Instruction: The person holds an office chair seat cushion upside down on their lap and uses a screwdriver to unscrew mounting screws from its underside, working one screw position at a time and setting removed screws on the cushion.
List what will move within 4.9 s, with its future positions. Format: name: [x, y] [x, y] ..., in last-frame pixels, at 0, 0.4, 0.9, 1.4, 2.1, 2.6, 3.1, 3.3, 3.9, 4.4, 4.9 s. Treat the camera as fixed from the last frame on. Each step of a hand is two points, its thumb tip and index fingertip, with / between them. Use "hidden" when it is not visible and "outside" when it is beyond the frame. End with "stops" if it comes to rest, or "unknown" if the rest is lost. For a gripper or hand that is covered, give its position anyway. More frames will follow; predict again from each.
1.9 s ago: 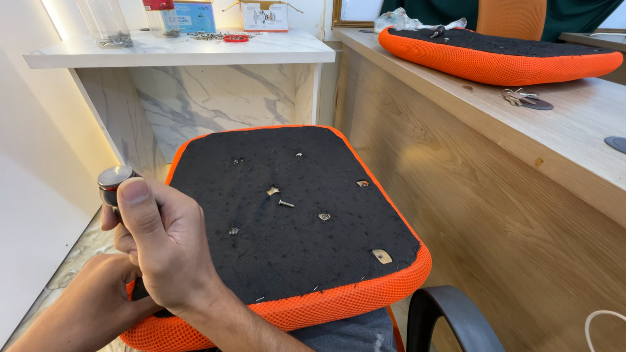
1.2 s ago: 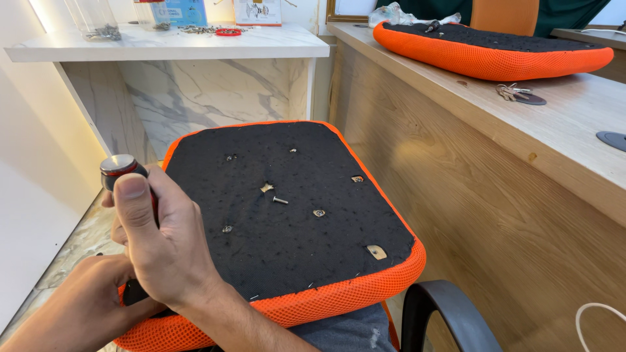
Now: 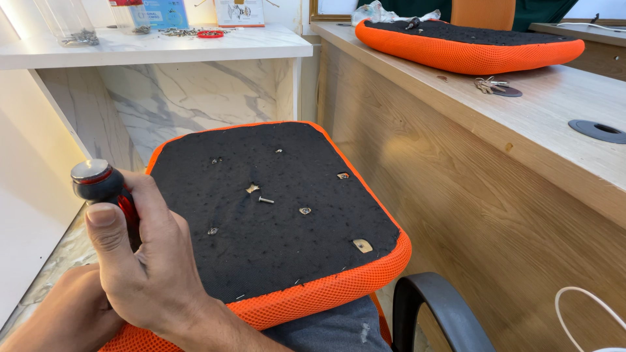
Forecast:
red and black screwdriver: [123, 205] [126, 208] [106, 218] [80, 212] [313, 162] [345, 191] [349, 198] [350, 206] [345, 170] [309, 158] [330, 125]
orange seat cushion with black underside: [264, 217] [263, 217] [264, 217] [263, 217] [259, 219] [251, 220] [248, 219] [246, 222] [256, 216] [251, 191] [254, 187]
left hand: [133, 299]/[135, 291] [137, 304]/[134, 295] [139, 302]/[139, 277] [147, 311]/[138, 289] [170, 290]/[132, 247] [171, 262]/[138, 234] [174, 213]/[145, 196] [168, 211]/[155, 195] [247, 196]/[237, 166] [282, 169]/[278, 152] [287, 172]/[282, 156]
right hand: [96, 209]/[99, 196] [101, 201]/[89, 210] [77, 218]/[85, 211] [116, 206]/[81, 225] [299, 161]/[316, 156] [326, 171]/[340, 187] [327, 171]/[337, 191] [332, 173]/[338, 194] [327, 159]/[342, 181] [295, 148]/[293, 163] [333, 97]/[334, 96]

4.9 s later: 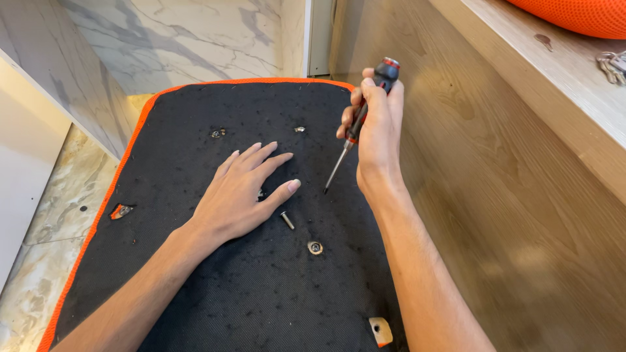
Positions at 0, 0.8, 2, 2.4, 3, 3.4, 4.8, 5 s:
red and black screwdriver: [358, 121] [295, 59] [267, 83] [286, 87] [293, 85] [286, 86] [293, 89] [292, 89]
orange seat cushion with black underside: [246, 223] [237, 240] [234, 233] stops
silver mounting screw: [300, 128] [289, 144] [287, 150] [286, 150] [286, 152] hidden hidden hidden
left hand: [293, 188]/[284, 156] [284, 167]/[282, 141] [282, 172]/[279, 148] stops
right hand: [368, 79]/[366, 73] [283, 44]/[275, 45] [278, 55]/[266, 67] [304, 61]/[277, 72] [298, 91]/[285, 101] [287, 100]/[283, 102] [298, 100]/[285, 104] [295, 100]/[278, 104]

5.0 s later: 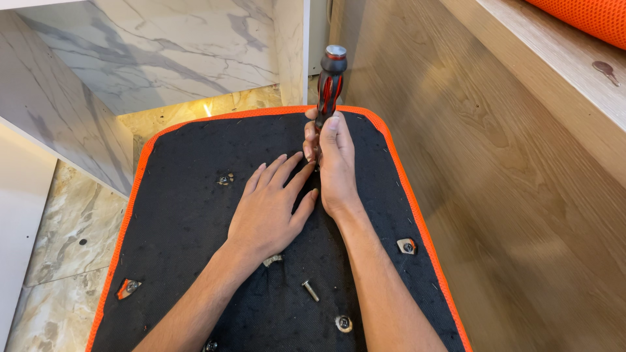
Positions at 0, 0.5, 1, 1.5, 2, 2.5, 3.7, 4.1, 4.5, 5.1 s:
red and black screwdriver: [328, 102] [319, 104] [325, 104] [326, 102] [326, 103] [335, 100] [340, 101] [324, 106] [325, 103] [339, 107]
right hand: [333, 116]/[309, 117] [317, 122]/[312, 115] [337, 114]/[309, 115] [336, 119]/[317, 114] [314, 122]/[309, 118] [336, 115]/[319, 109] [340, 112]/[318, 115] [340, 114]/[309, 116] [335, 114]/[309, 118] [323, 117]/[317, 117]

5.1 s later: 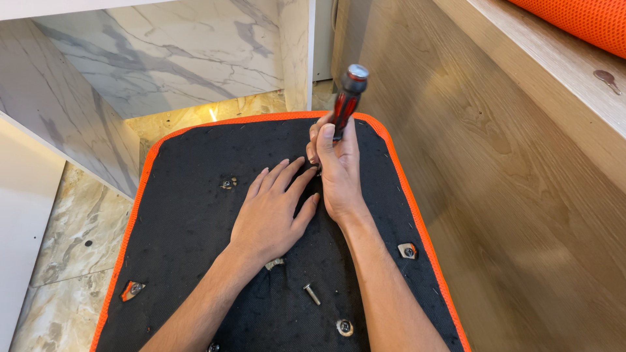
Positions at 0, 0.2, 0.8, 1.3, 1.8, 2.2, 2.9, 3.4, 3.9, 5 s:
red and black screwdriver: [342, 113] [339, 109] [354, 109] [346, 107] [348, 119] [338, 111] [343, 108] [342, 113] [342, 108] [321, 115]
left hand: [315, 200]/[310, 168] [315, 200]/[310, 168] [314, 199]/[310, 169] [314, 200]/[310, 169] [315, 200]/[309, 170] [314, 200]/[309, 168] [315, 201]/[310, 169] [315, 201]/[310, 169] [314, 201]/[310, 170] [323, 178]/[314, 168]
right hand: [327, 123]/[320, 123] [338, 123]/[325, 113] [352, 119]/[332, 118] [352, 121]/[333, 120] [328, 124]/[322, 129] [344, 120]/[322, 121] [355, 122]/[329, 126] [355, 121]/[325, 124] [349, 121]/[322, 123] [346, 99]/[308, 106]

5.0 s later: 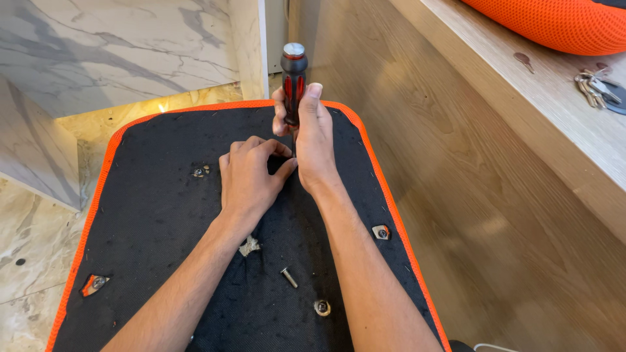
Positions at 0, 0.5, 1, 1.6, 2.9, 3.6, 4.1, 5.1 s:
red and black screwdriver: [292, 102] [301, 97] [294, 100] [298, 100] [297, 84] [301, 100] [300, 90] [296, 95]
right hand: [316, 86]/[279, 93] [322, 83]/[296, 93] [318, 80]/[283, 95] [321, 81]/[286, 93] [318, 86]/[288, 94] [327, 83]/[292, 102] stops

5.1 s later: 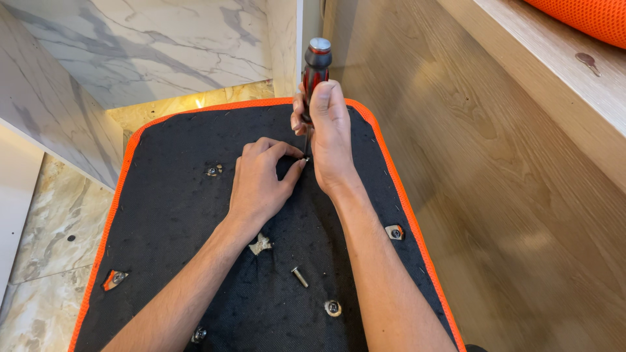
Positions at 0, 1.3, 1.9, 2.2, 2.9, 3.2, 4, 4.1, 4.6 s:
red and black screwdriver: [310, 92] [319, 98] [320, 95] [322, 95] [324, 97] [324, 99] [317, 100] [311, 98] [310, 100]
right hand: [331, 83]/[305, 96] [346, 81]/[304, 97] [343, 82]/[308, 95] [349, 79]/[314, 96] [354, 78]/[313, 90] [354, 78]/[312, 90] [349, 79]/[308, 91] [339, 78]/[305, 91] [340, 75]/[299, 99]

